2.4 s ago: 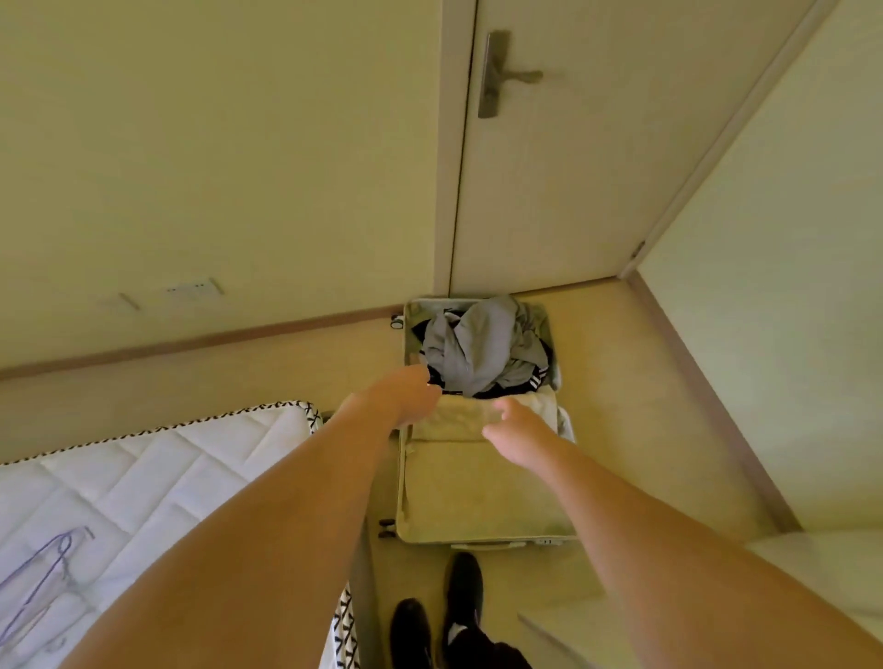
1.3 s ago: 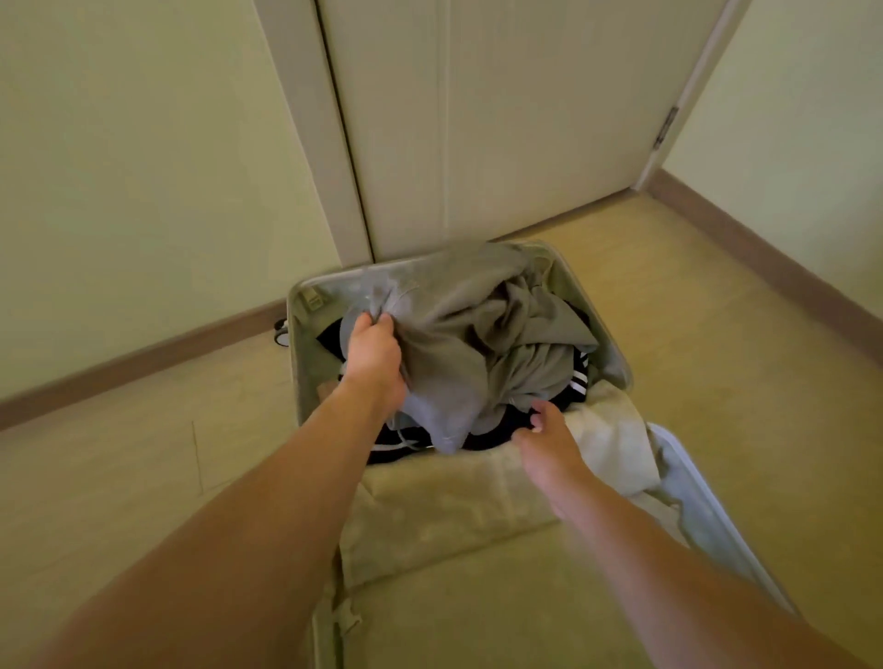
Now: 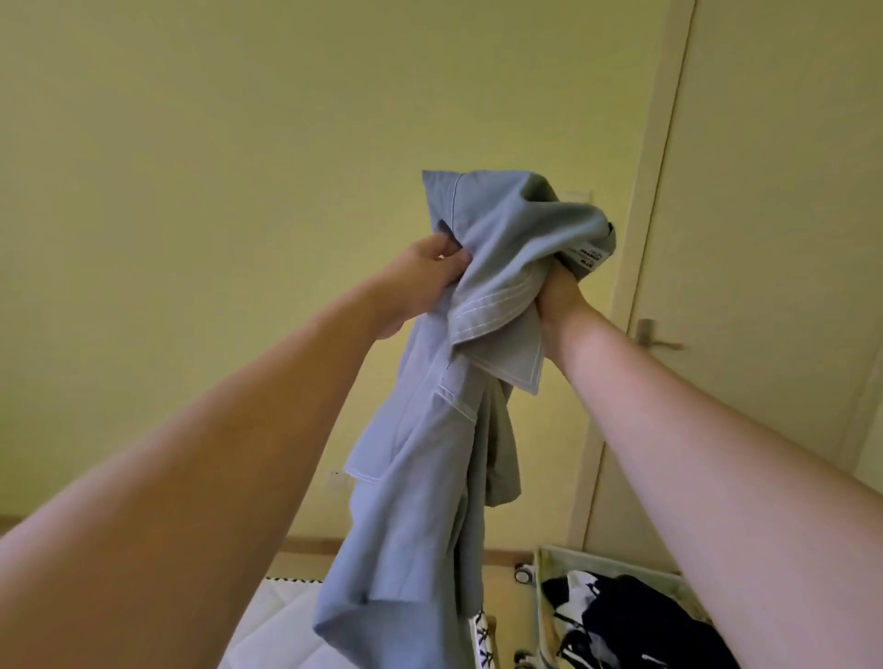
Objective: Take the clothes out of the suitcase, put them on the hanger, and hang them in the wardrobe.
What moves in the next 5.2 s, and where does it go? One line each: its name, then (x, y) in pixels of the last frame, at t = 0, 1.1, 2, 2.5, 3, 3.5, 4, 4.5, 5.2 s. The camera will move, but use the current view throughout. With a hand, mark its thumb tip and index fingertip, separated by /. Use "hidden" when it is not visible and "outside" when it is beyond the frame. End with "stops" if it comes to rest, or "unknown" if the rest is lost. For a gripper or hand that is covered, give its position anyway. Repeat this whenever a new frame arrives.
gray button-up shirt: (448, 400) outside outside outside outside outside (460, 609) (477, 554) (550, 559)
white wire hanger: hidden outside outside outside outside (312, 614) (379, 525) (447, 455) (538, 402)
left hand: (472, 252)/(473, 264) outside outside outside (211, 573)/(214, 565) (349, 506)/(349, 495) (406, 422)/(407, 407) (446, 377)/(447, 382) (484, 510)/(473, 510)
right hand: (533, 251)/(512, 246) outside (316, 668)/outside (308, 665)/(309, 665) (427, 564)/(439, 569) (461, 488)/(458, 490) (524, 433)/(521, 435) (508, 423)/(517, 415) (594, 377)/(598, 384)

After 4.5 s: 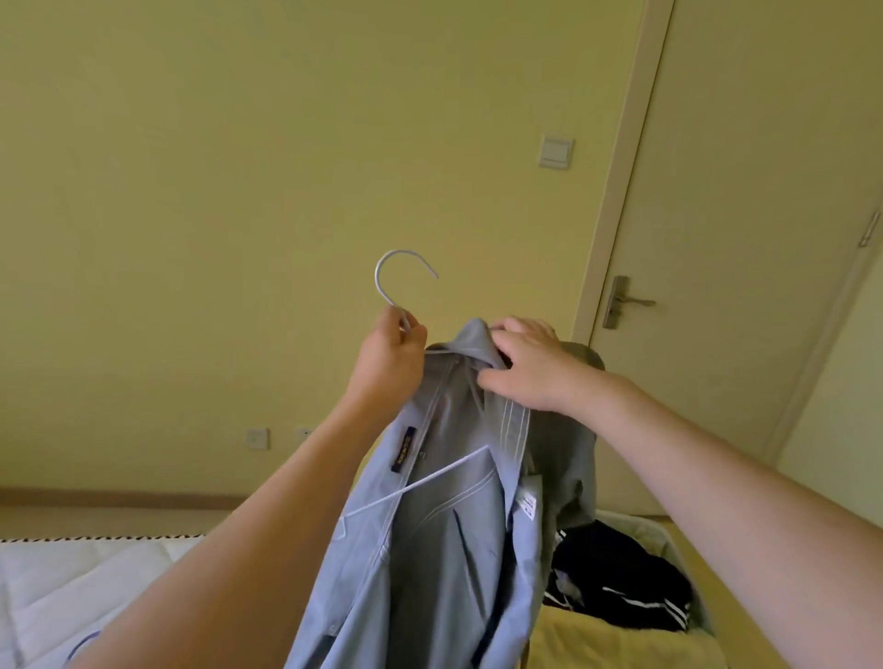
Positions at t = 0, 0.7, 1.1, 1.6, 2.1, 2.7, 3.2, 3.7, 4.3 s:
gray button-up shirt: (448, 503) (521, 505) (517, 524) (532, 525) (545, 517) (724, 394) hidden hidden hidden
white wire hanger: (414, 400) (505, 340) (567, 384) (608, 400) (558, 310) outside hidden hidden hidden
left hand: (416, 326)/(417, 332) (456, 462)/(445, 462) (423, 391)/(415, 399) (436, 350)/(434, 362) (553, 323)/(558, 336) (796, 159)/(756, 194) unknown
right hand: (480, 373)/(490, 365) (569, 326)/(572, 333) (627, 369)/(637, 380) (664, 384)/(677, 404) (577, 383)/(577, 387) outside unknown

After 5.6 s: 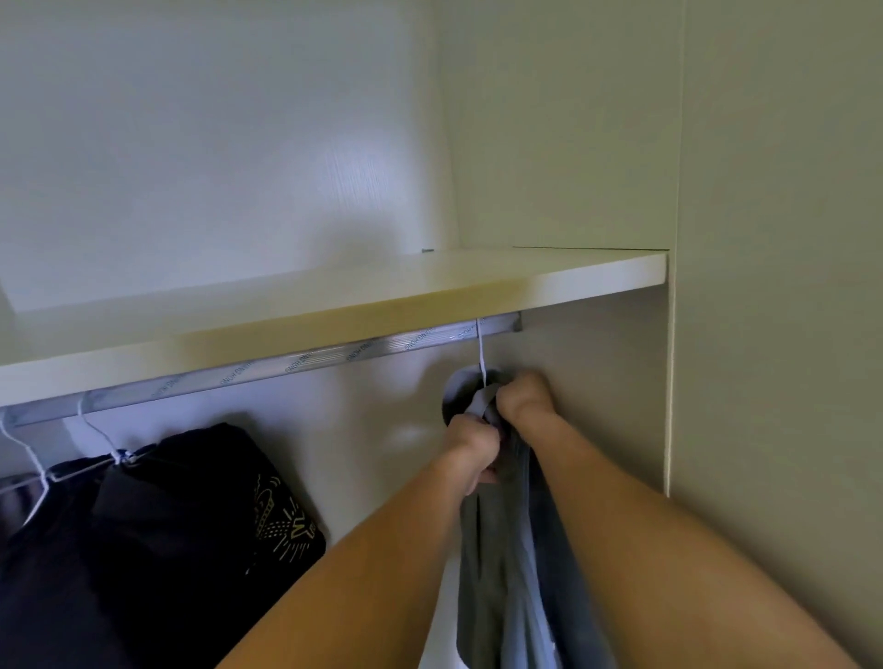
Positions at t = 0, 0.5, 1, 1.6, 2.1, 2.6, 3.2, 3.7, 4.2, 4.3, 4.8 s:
gray button-up shirt: (513, 538) (518, 551) (513, 581) (496, 602) (460, 663) (460, 663) hidden hidden hidden hidden hidden
white wire hanger: (483, 370) (487, 384) (486, 397) (480, 400) (455, 412) hidden hidden hidden hidden hidden hidden
left hand: (496, 431)/(501, 434) (503, 443)/(506, 457) (492, 483)/(500, 483) (425, 508)/(445, 504) (304, 601)/(315, 603) outside unknown
right hand: (503, 392)/(503, 396) (512, 386)/(505, 389) (527, 388)/(521, 396) (510, 421)/(513, 406) (369, 566)/(383, 503) outside unknown

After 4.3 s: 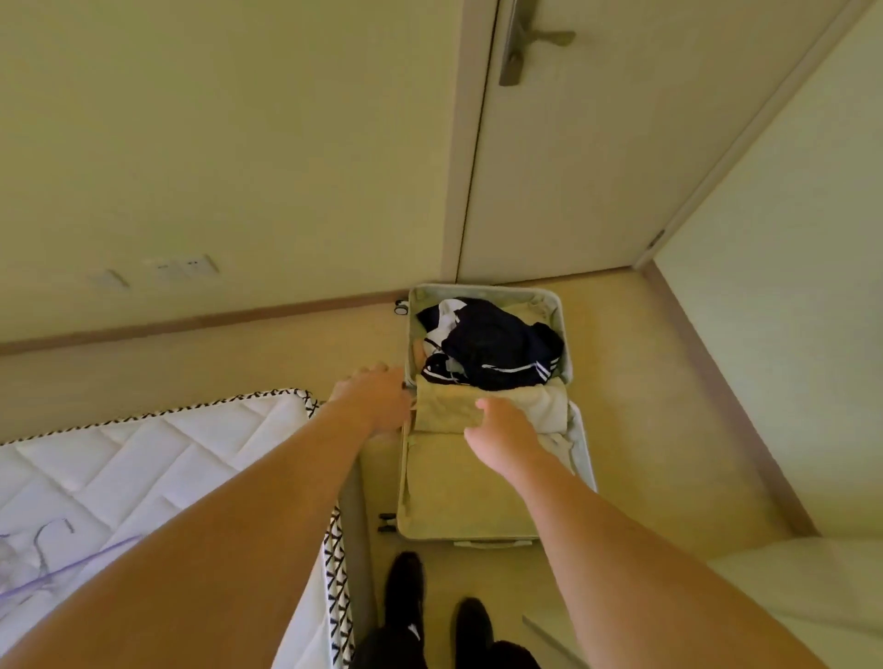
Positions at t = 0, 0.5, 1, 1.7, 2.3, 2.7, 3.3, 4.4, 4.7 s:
navy track pants with white stripes: (499, 345) (499, 345) (494, 349) (459, 353) (306, 330) outside (120, 582) (126, 554) (126, 566)
copper-pink wire hanger: (37, 641) (37, 641) (37, 641) (37, 641) (37, 641) (37, 641) (37, 641) outside outside
purple wire hanger: (48, 577) (48, 577) (48, 577) (48, 577) (48, 577) (48, 577) (48, 577) (55, 647) (10, 662)
left hand: (400, 393)/(395, 381) (462, 360)/(463, 345) (470, 355)/(478, 347) (448, 337)/(444, 339) (136, 197)/(145, 182) outside (101, 598)/(113, 585) (13, 650)/(11, 640) outside
right hand: (475, 427)/(479, 395) (502, 380)/(509, 365) (493, 397)/(504, 383) (491, 351)/(488, 349) (352, 187)/(344, 167) outside (142, 520)/(147, 498) (123, 566)/(123, 544) (123, 550)/(149, 524)

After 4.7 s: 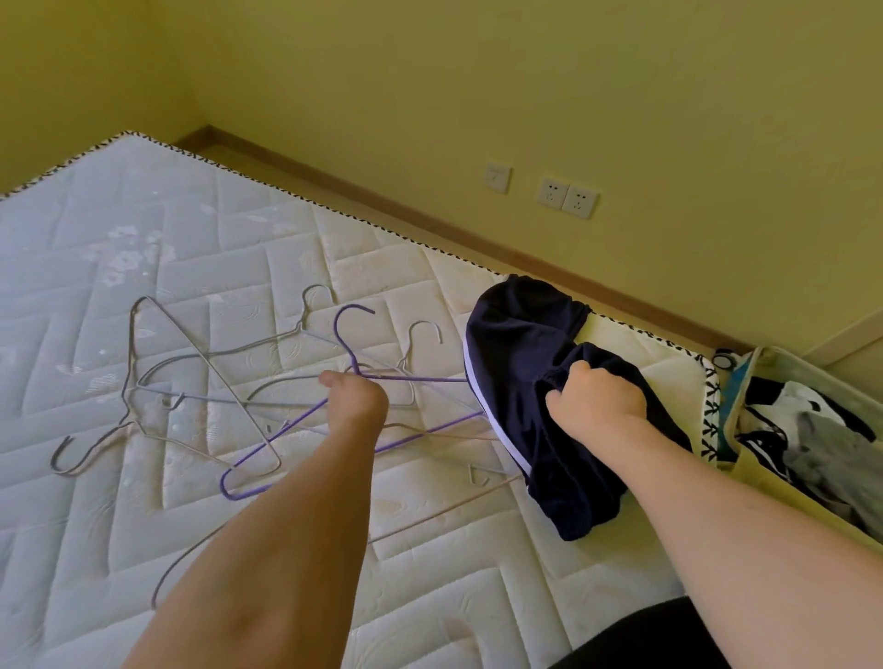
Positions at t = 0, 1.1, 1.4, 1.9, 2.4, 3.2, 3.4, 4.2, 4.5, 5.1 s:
navy track pants with white stripes: (552, 400) (590, 408) (647, 416) (735, 414) outside outside outside hidden hidden hidden
copper-pink wire hanger: (366, 490) (398, 393) (596, 364) (776, 332) outside outside hidden hidden hidden hidden
purple wire hanger: (356, 411) (402, 385) stops
left hand: (360, 392)/(333, 376) (566, 149)/(539, 219) (792, 8)/(758, 116) outside outside outside outside unknown
right hand: (558, 381)/(584, 376) (694, 341)/(697, 358) (779, 318)/(783, 355) (860, 279)/(875, 328) outside outside unknown

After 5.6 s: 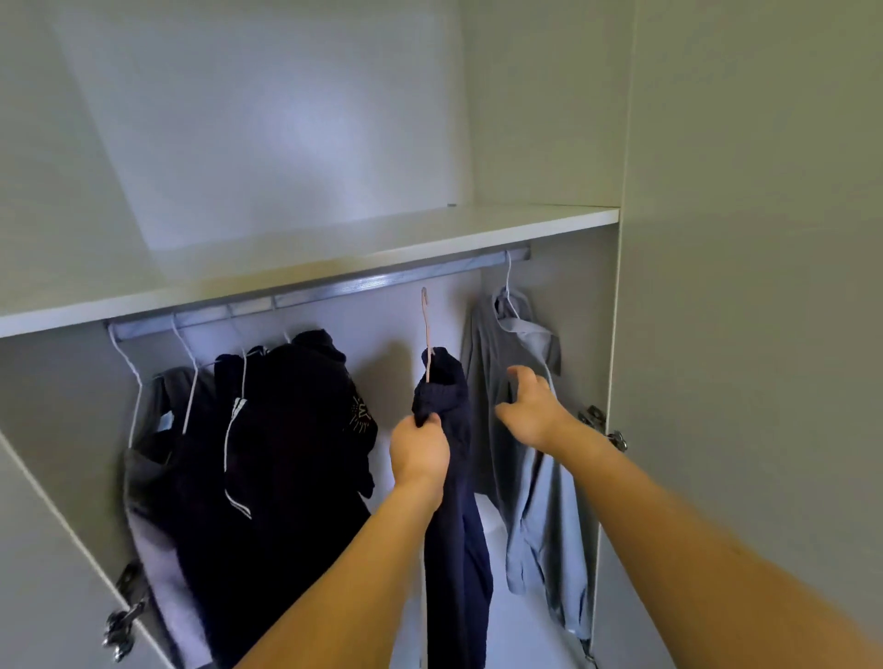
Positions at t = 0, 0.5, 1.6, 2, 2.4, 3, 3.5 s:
navy track pants with white stripes: (453, 510) (498, 407) (509, 402) (496, 410) (496, 410) hidden hidden
copper-pink wire hanger: (428, 352) (467, 294) (488, 297) (474, 306) hidden hidden hidden
left hand: (431, 417)/(442, 425) (476, 334)/(474, 338) (475, 369)/(477, 388) (421, 486)/(419, 505) outside outside unknown
right hand: (504, 405)/(511, 365) (539, 359)/(548, 330) (519, 346)/(517, 325) (440, 466)/(430, 440) outside/(362, 651) outside unknown

